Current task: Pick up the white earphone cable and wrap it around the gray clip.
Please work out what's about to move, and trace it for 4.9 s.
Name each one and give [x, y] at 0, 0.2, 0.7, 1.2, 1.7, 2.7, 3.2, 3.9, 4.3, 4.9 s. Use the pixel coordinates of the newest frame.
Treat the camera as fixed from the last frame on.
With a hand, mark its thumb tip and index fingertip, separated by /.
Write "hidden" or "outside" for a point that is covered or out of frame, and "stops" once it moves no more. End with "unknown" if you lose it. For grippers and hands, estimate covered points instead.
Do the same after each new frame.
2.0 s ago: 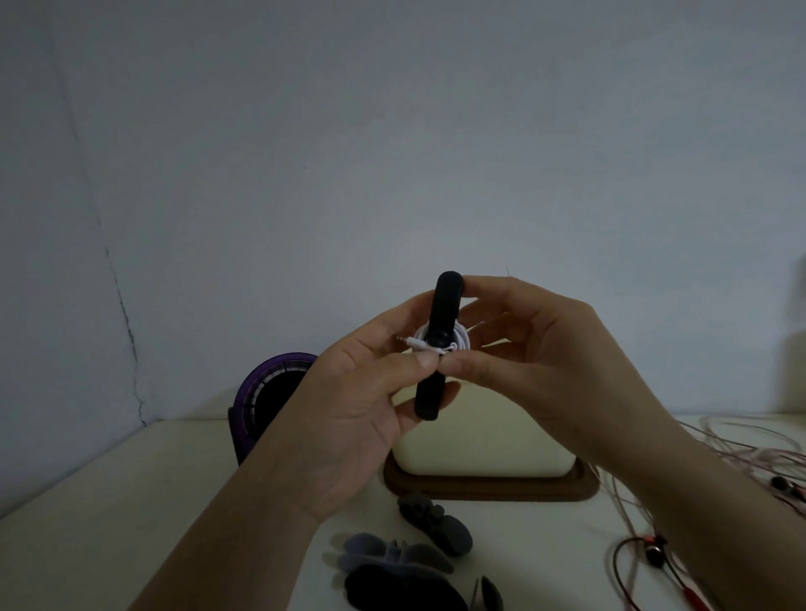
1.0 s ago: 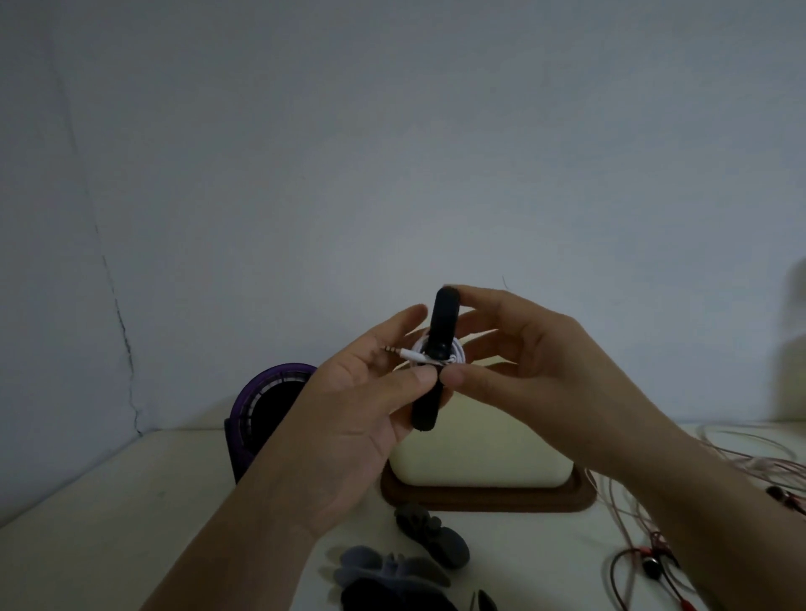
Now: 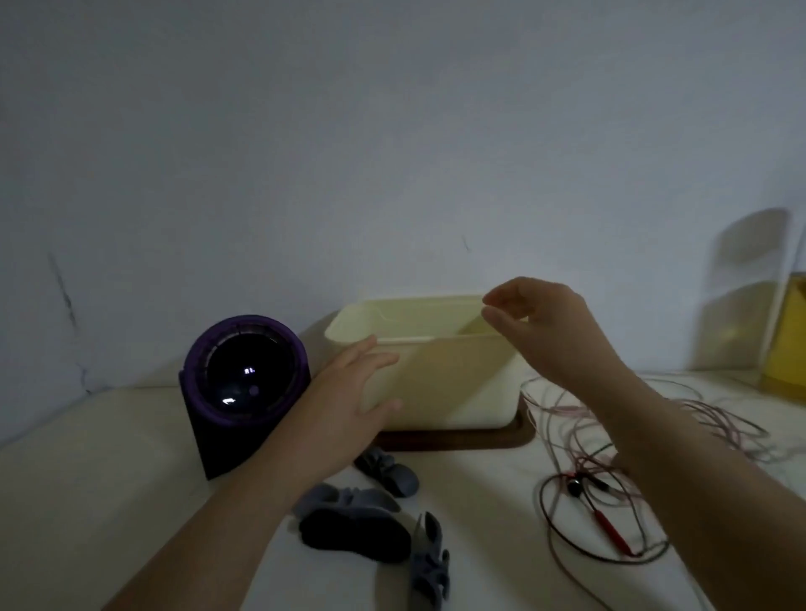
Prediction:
white earphones: [667, 416] [667, 416] [667, 416] [697, 460] [691, 416] [625, 320] [595, 324] [594, 349] [591, 338] [583, 332]
red and black earphones: [598, 501] [598, 501] [598, 501] [589, 466] [565, 474] [576, 480] stops
tangle of pink earphones: [630, 428] [630, 428] [630, 428] [630, 428] [658, 428] [730, 452] stops
left hand: [402, 396]/[407, 345] [457, 405]/[464, 363] [718, 479]/[707, 451] [636, 462]/[623, 459] [615, 425]/[646, 421] [693, 318]/[706, 318] [632, 287]/[644, 295] [695, 339]/[699, 345] [638, 333]/[655, 340] [566, 318]/[575, 327]
right hand: [483, 306]/[481, 302] [555, 372]/[547, 367] [791, 443]/[747, 438] [768, 493]/[745, 475] [786, 407]/[783, 417] [750, 309]/[733, 327] [769, 344]/[752, 357] [709, 358]/[683, 359] [696, 343]/[673, 335] [728, 310]/[694, 339]

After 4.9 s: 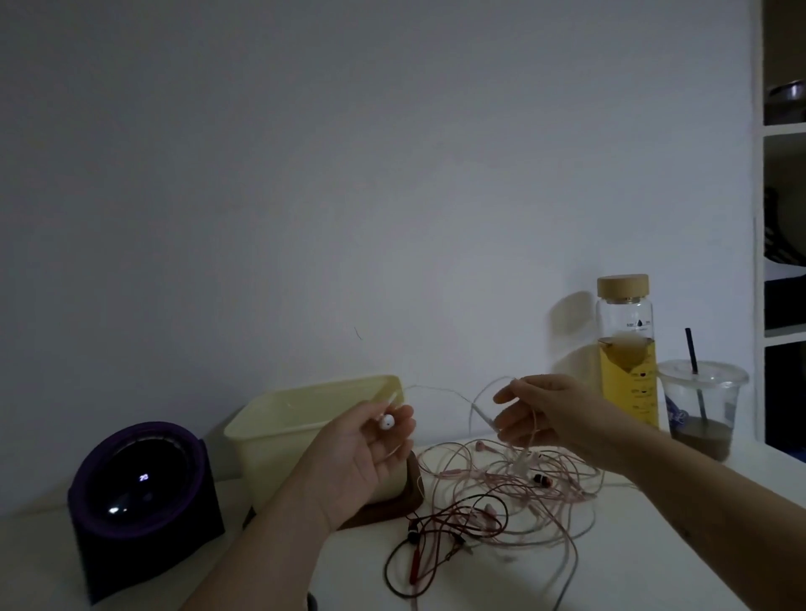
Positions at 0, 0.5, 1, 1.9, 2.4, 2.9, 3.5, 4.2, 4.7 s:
white earphones: [463, 399] [481, 426] [350, 461] [315, 410] [341, 428] [372, 431] [361, 378] [378, 367] [359, 369]
left hand: [396, 400]/[398, 407] [280, 404]/[279, 414] [238, 382]/[226, 398] [226, 398]/[258, 415] [344, 418]/[355, 448] [190, 383]/[213, 389] [261, 420]/[277, 431] [237, 339]/[260, 350] [213, 356]/[230, 362]
right hand: [510, 381]/[494, 405] [522, 351]/[502, 365] [402, 461]/[399, 499] [326, 403]/[324, 399] [337, 427]/[335, 406] [431, 406]/[425, 442] [388, 362]/[382, 371] [514, 408]/[515, 416] [517, 292]/[500, 326]

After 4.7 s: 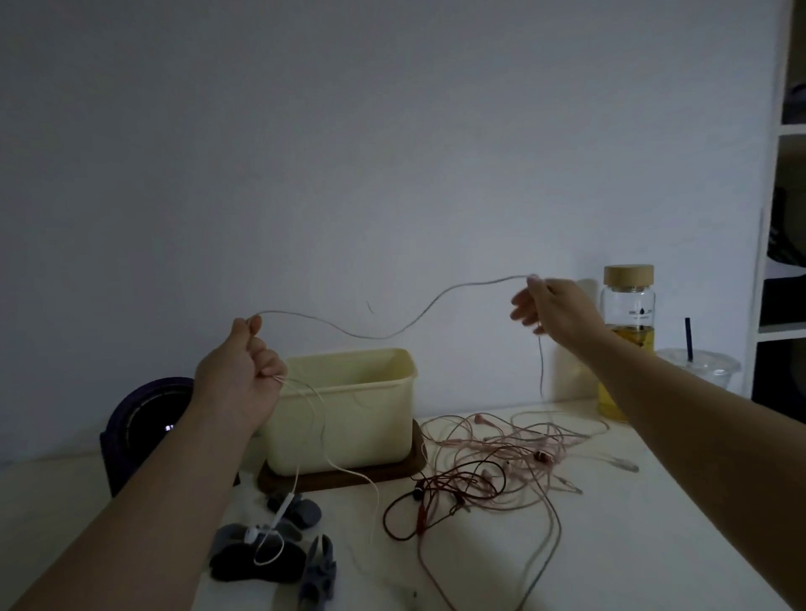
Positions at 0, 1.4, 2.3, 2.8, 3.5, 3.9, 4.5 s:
white earphones: [378, 336] [229, 310] [241, 247] [321, 330] [285, 385] [282, 388] [294, 388]
left hand: [242, 317]/[260, 322] [72, 174]/[108, 187] [165, 289]/[174, 322] [193, 370]/[219, 389] [258, 386]/[284, 381] [270, 385]/[281, 378] [282, 400]/[292, 388]
right hand: [531, 273]/[512, 304] [358, 311]/[337, 308] [325, 186]/[311, 202] [411, 288]/[403, 305] [269, 389]/[266, 386] [279, 392]/[282, 395] [293, 390]/[290, 391]

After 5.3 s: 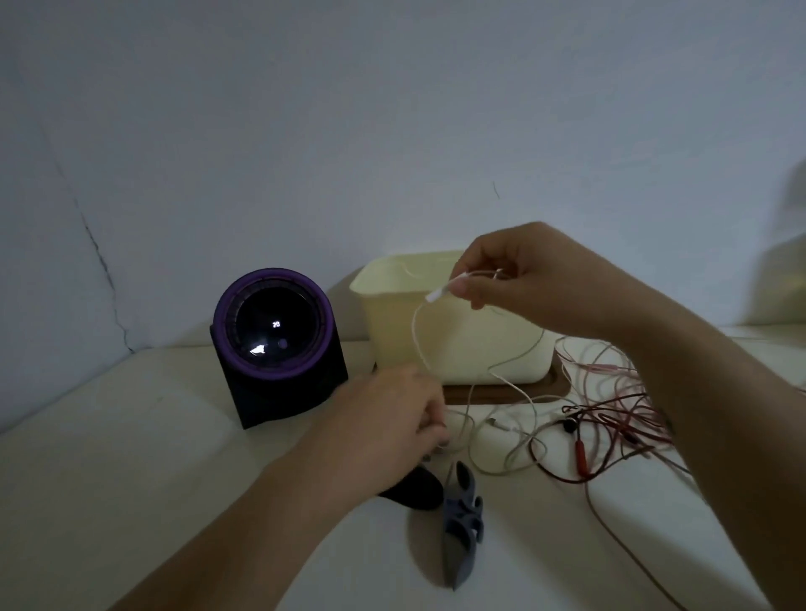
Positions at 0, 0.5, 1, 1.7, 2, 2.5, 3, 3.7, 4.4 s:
white earphones: [441, 291] [421, 325] [425, 326] [374, 276] [374, 266] [458, 315] [455, 323] [443, 276] [392, 202]
gray clip: [461, 522] [462, 524] [459, 379] [263, 194] [231, 200] [328, 273] [357, 337] [356, 430] [349, 428]
left hand: [460, 423]/[443, 418] [426, 471]/[500, 468] [437, 421]/[440, 384] [276, 219]/[299, 236] [244, 219]/[262, 251] [328, 292]/[326, 293] [359, 363]/[364, 328] [362, 438]/[381, 422] [364, 435]/[378, 426]
right hand: [446, 281]/[449, 288] [426, 312]/[421, 322] [424, 306]/[403, 315] [412, 370]/[405, 369] [431, 313]/[438, 355] [441, 270]/[448, 284] [442, 287]/[440, 286] [461, 189]/[460, 186] [406, 64]/[388, 56]

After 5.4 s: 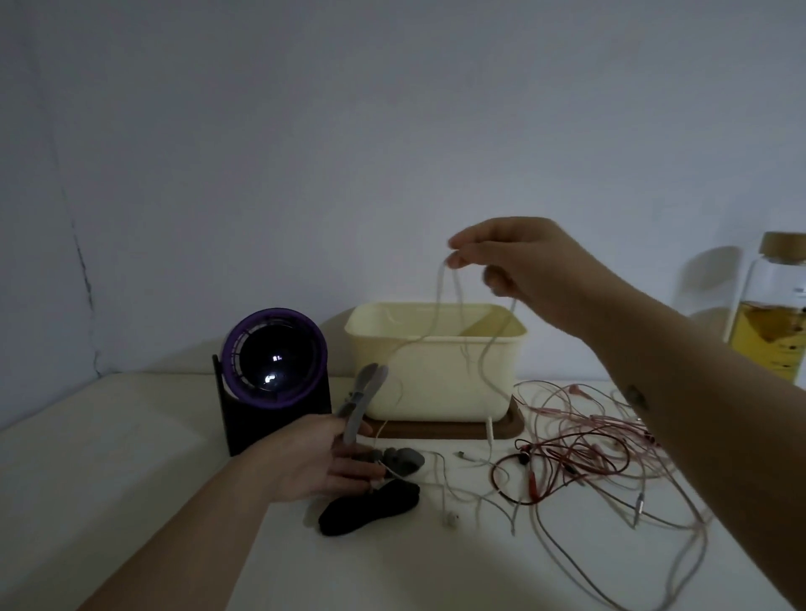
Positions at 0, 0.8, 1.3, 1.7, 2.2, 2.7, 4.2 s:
white earphones: [447, 302] [408, 475] [407, 482] [401, 494] [373, 423] [379, 264] [92, 305]
gray clip: [361, 401] [357, 405] [376, 415] [374, 419] [312, 310] [206, 260] [33, 254]
left hand: [362, 431]/[372, 440] [353, 432]/[364, 430] [369, 419]/[371, 442] [362, 438]/[356, 441] [301, 322]/[318, 335] [210, 277]/[231, 281] [41, 314]/[102, 320]
right hand: [461, 255]/[449, 246] [379, 456]/[383, 447] [393, 451]/[397, 453] [396, 446]/[395, 448] [394, 375]/[399, 359] [469, 215]/[465, 234] [112, 273]/[108, 280]

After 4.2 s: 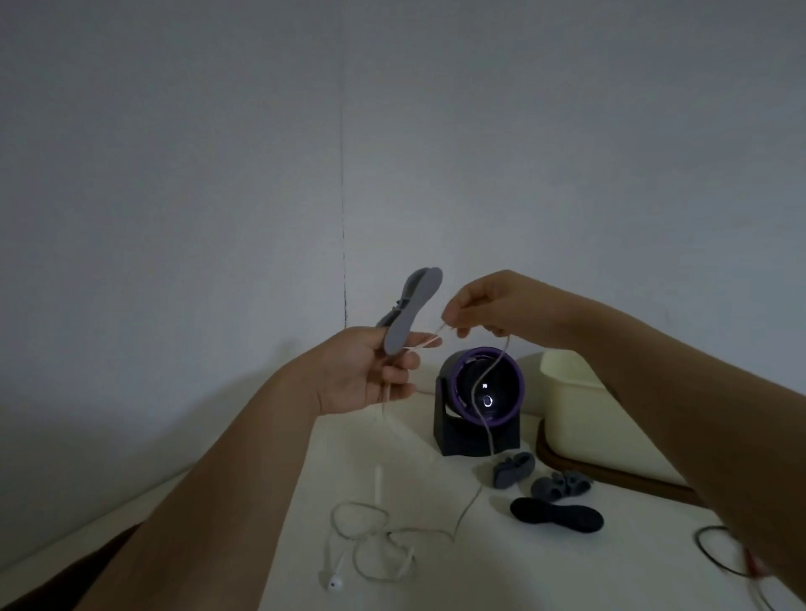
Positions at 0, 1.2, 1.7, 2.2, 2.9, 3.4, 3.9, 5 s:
white earphones: [432, 338] [566, 380] [603, 414] [615, 424] [603, 417] [607, 419] [568, 390] [590, 397]
gray clip: [409, 309] [557, 342] [569, 392] [591, 417] [607, 430] [620, 434] [564, 380] [584, 379]
left hand: [407, 340]/[435, 346] [549, 362]/[572, 376] [566, 389]/[580, 391] [594, 418]/[614, 406] [612, 430]/[608, 421] [620, 430]/[622, 429] [566, 369]/[570, 370] [595, 377]/[597, 368]
right hand: [445, 321]/[442, 325] [567, 388]/[560, 410] [604, 386]/[590, 397] [605, 400]/[608, 406] [599, 385]/[602, 389] [599, 375]/[601, 374] [572, 394]/[571, 381] [598, 372]/[607, 382]

